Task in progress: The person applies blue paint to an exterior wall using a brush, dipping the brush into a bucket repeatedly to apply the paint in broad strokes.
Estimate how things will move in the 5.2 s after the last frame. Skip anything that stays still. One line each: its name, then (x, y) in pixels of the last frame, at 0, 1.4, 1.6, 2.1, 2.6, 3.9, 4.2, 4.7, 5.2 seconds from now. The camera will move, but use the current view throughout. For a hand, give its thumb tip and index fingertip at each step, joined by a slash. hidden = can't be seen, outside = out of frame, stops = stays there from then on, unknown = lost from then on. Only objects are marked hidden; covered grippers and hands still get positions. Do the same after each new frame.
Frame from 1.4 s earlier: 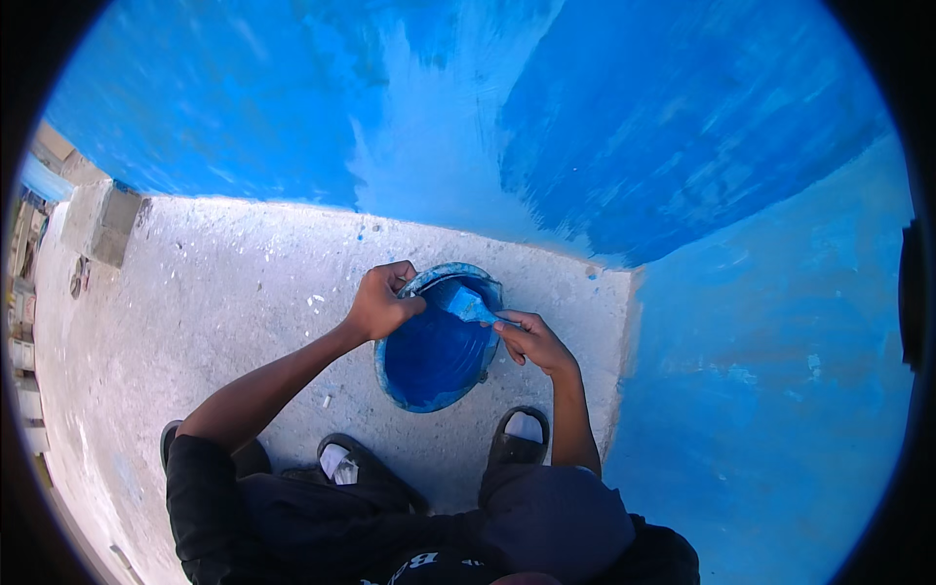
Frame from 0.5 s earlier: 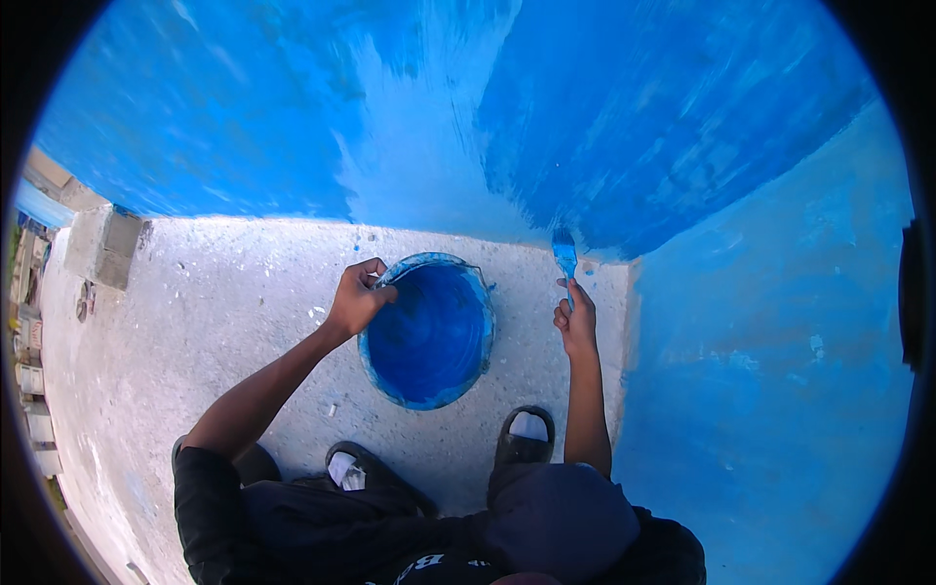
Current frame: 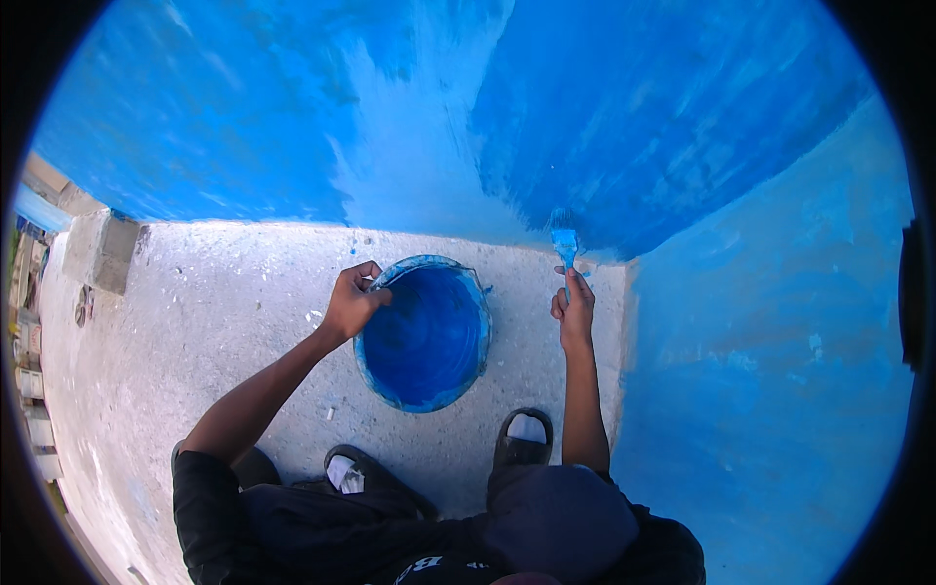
blue paint-coated bucket: (423, 333) (419, 327) (416, 321) (401, 323) (409, 332) (418, 333) (418, 333) (366, 349) (347, 374)
blue paintbrush: (566, 249) (560, 259) (560, 259) (548, 266) (592, 246) (581, 272) (576, 267) (569, 271) (457, 251)
left hand: (386, 295)/(381, 292) (382, 288)/(377, 286) (375, 280)/(372, 278) (345, 291)/(341, 292) (351, 304)/(347, 307) (360, 308)/(355, 309) (363, 305)/(359, 306) (316, 325)/(312, 319) (298, 374)/(290, 371)
right hand: (573, 271)/(555, 273) (562, 280)/(547, 285) (561, 282)/(545, 285) (550, 283)/(536, 289) (592, 269)/(570, 265) (578, 292)/(583, 283) (564, 283)/(574, 273) (565, 289)/(570, 276) (466, 275)/(473, 259)

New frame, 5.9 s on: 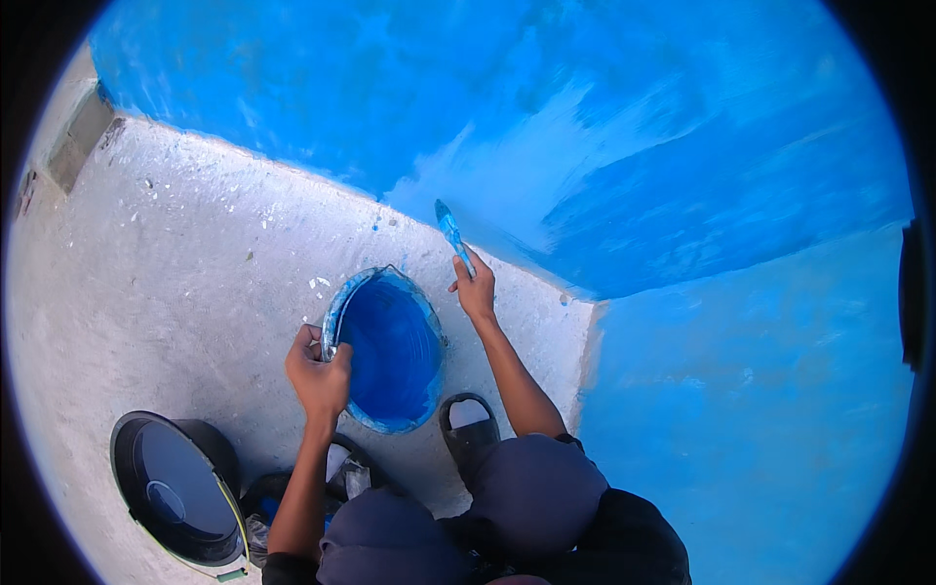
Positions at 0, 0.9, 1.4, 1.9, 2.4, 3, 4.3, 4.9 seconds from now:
blue paintbrush: (453, 235) (411, 249) (422, 322) hidden hidden (412, 360) (409, 366) (402, 371)
left hand: (342, 346)/(331, 347) (332, 362)/(321, 366) (333, 342)/(322, 343) (397, 342)/(378, 344) (397, 344)/(378, 346) (380, 344)/(364, 347) (364, 344)/(354, 344) (337, 342)/(326, 345)
right hand: (459, 258)/(464, 244) (422, 275)/(420, 263) (448, 327)/(437, 322) (411, 356)/(409, 358) (403, 370)/(401, 366) (399, 366)/(392, 363) (399, 376)/(397, 375) (405, 358)/(400, 368)

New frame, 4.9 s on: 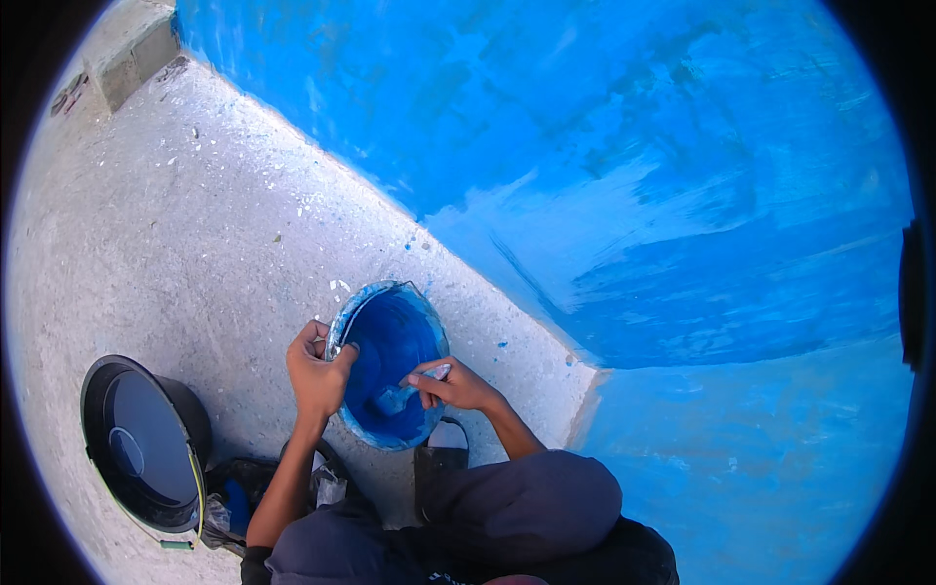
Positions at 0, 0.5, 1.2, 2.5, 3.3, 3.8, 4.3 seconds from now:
blue paintbrush: (405, 390) (411, 364) (520, 265) (524, 273) (508, 291) (565, 269) (660, 264)
left hand: (350, 346)/(338, 346) (322, 352)/(312, 355) (341, 351)/(329, 350) (356, 347)/(343, 345) (338, 335)/(329, 334) (344, 337)/(333, 333) (337, 341)/(326, 338)
right hand: (412, 379)/(403, 387) (435, 342)/(417, 354) (559, 270)/(538, 266) (555, 279)/(540, 275) (538, 289)/(522, 289) (592, 281)/(577, 273) (653, 292)/(663, 279)

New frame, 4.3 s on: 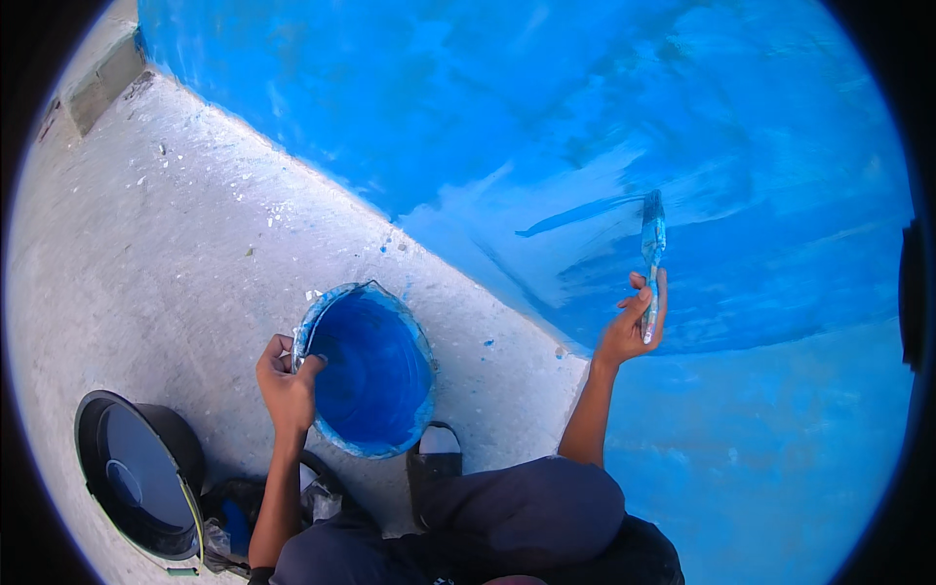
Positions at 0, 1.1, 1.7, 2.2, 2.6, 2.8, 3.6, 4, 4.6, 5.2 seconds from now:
blue paintbrush: (652, 256) (545, 238) (617, 187) (561, 188) (519, 208) (488, 222) (531, 227) (534, 226) (488, 264) (483, 273)
left hand: (316, 357)/(304, 355) (348, 358)/(332, 357) (345, 359)/(331, 357) (339, 360)/(324, 360) (353, 357)/(337, 357) (349, 357)/(332, 359) (350, 354)/(336, 356) (341, 356)/(327, 354) (339, 352)/(325, 351) (314, 344)/(303, 346)
right hand: (646, 287)/(656, 272) (540, 273)/(549, 253) (610, 216)/(622, 192) (564, 205)/(570, 184) (517, 234)/(524, 213) (496, 235)/(498, 222) (545, 241)/(542, 228) (542, 242)/(543, 226) (499, 270)/(496, 259) (502, 284)/(494, 272)

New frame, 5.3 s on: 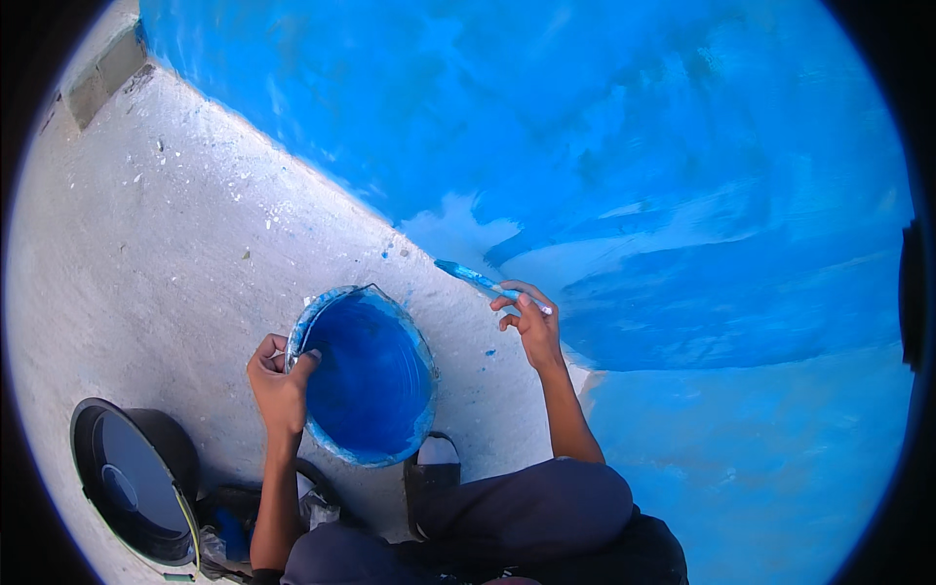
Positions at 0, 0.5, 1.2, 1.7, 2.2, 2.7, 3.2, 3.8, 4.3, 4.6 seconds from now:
blue paint-coated bucket: (361, 376) (365, 377) (365, 384) (356, 390) (350, 393) (360, 393) (357, 396) (360, 395) (360, 393) (369, 396)
blue paintbrush: (488, 285) (422, 275) (452, 223) (409, 244) (428, 222) (386, 241) (489, 318) (397, 241) (518, 343) (509, 325)
left hand: (313, 353)/(302, 356) (305, 358)/(294, 365) (301, 377)/(292, 386) (290, 382)/(279, 383) (297, 387)/(283, 387) (310, 382)/(300, 380) (307, 386)/(294, 384) (310, 382)/(299, 381) (313, 383)/(300, 383) (329, 383)/(316, 383)
right hand: (521, 293)/(502, 286) (440, 315)/(430, 298) (452, 238)/(434, 236) (405, 258)/(392, 263) (425, 236)/(407, 233) (384, 257)/(375, 266) (481, 326)/(477, 324) (394, 260)/(391, 252) (510, 352)/(515, 349) (499, 328)/(504, 325)

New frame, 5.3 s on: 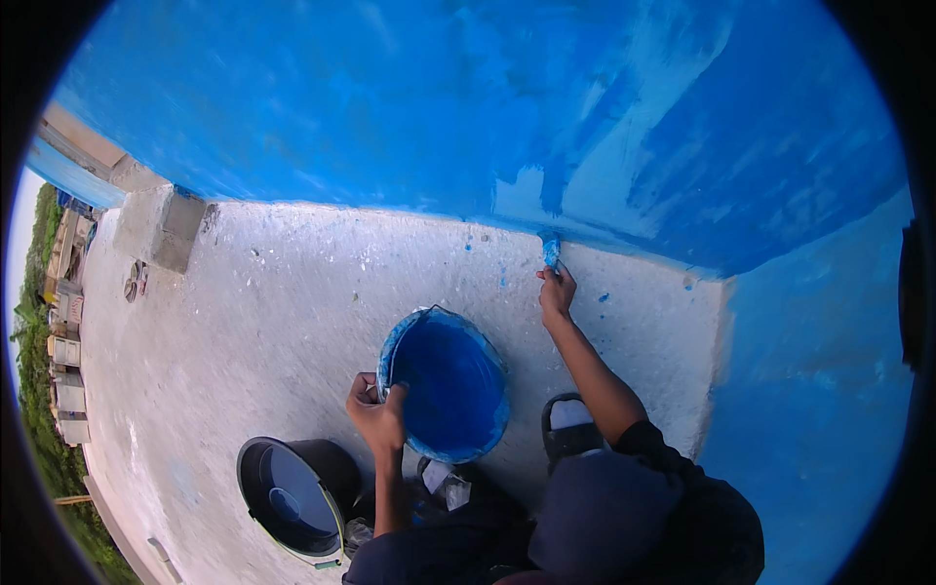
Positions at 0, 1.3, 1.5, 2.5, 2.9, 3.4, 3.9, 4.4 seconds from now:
blue paintbrush: (551, 256) (567, 251) (592, 255) (509, 235) (678, 282) (495, 251) (703, 301) (558, 265)
left hand: (398, 384)/(389, 387) (433, 386)/(420, 388) (432, 387)/(421, 388) (416, 384)/(403, 384) (399, 379)/(388, 382) (408, 384)/(396, 387) stops
right hand: (547, 269)/(546, 264) (563, 261)/(559, 258) (584, 265)/(583, 260) (506, 254)/(508, 238) (665, 290)/(672, 284) (495, 273)/(500, 252) (691, 302)/(697, 297) (558, 282)/(561, 265)

